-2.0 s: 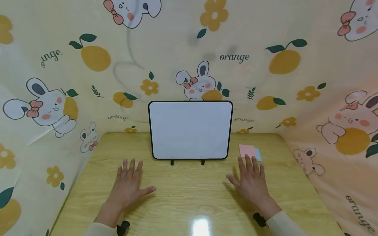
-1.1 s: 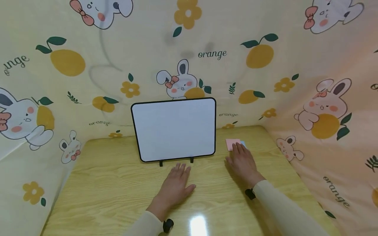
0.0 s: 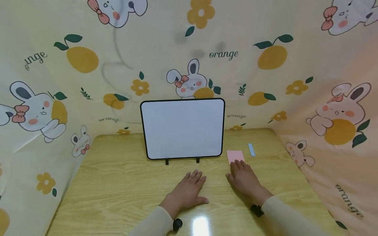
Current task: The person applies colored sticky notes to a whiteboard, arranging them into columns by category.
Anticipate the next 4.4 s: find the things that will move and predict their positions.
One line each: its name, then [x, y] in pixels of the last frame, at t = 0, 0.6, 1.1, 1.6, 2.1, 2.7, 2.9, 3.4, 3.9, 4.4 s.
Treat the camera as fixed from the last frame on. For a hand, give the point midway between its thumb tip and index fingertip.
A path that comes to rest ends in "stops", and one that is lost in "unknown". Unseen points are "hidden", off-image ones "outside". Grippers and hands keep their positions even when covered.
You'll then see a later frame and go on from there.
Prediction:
pink sticky note pad: [236, 157] [222, 169] [201, 174] [187, 177] [184, 178] stops
right hand: [233, 169] [221, 182] [203, 188] [190, 190] [189, 191] [191, 185] stops

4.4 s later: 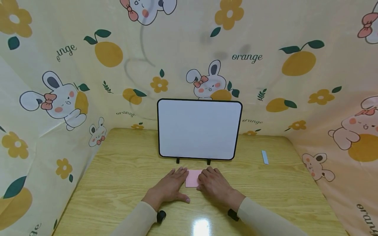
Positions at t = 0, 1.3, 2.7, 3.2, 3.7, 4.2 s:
right hand: [203, 184] [206, 178] [204, 177] [203, 176] [205, 173] [204, 166]

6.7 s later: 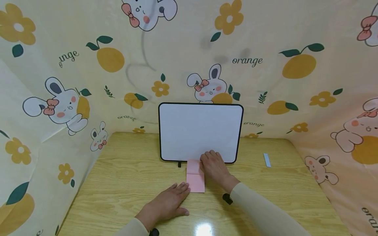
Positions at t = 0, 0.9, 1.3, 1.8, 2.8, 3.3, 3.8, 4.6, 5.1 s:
pink sticky note: [195, 167] [195, 156] [191, 140] [184, 129] [183, 128] [183, 130] [183, 131] [183, 131] hidden
right hand: [206, 162] [206, 154] [203, 143] [197, 133] [196, 132] [195, 134] stops

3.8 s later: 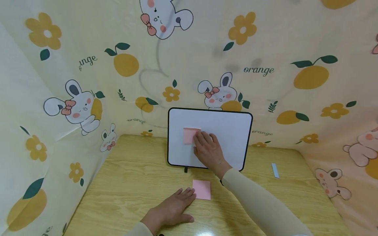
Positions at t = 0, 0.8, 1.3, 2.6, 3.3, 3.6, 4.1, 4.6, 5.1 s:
left hand: [199, 207] [201, 205] [199, 191] unknown

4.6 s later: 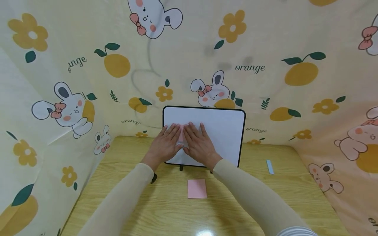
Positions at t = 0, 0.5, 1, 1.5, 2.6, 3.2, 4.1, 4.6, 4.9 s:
left hand: [185, 136] [187, 137] [183, 137] [184, 137] [187, 155] [191, 184] [198, 197] stops
right hand: [188, 139] [195, 138] [195, 139] [195, 137] [199, 157] [208, 178] [207, 202] stops

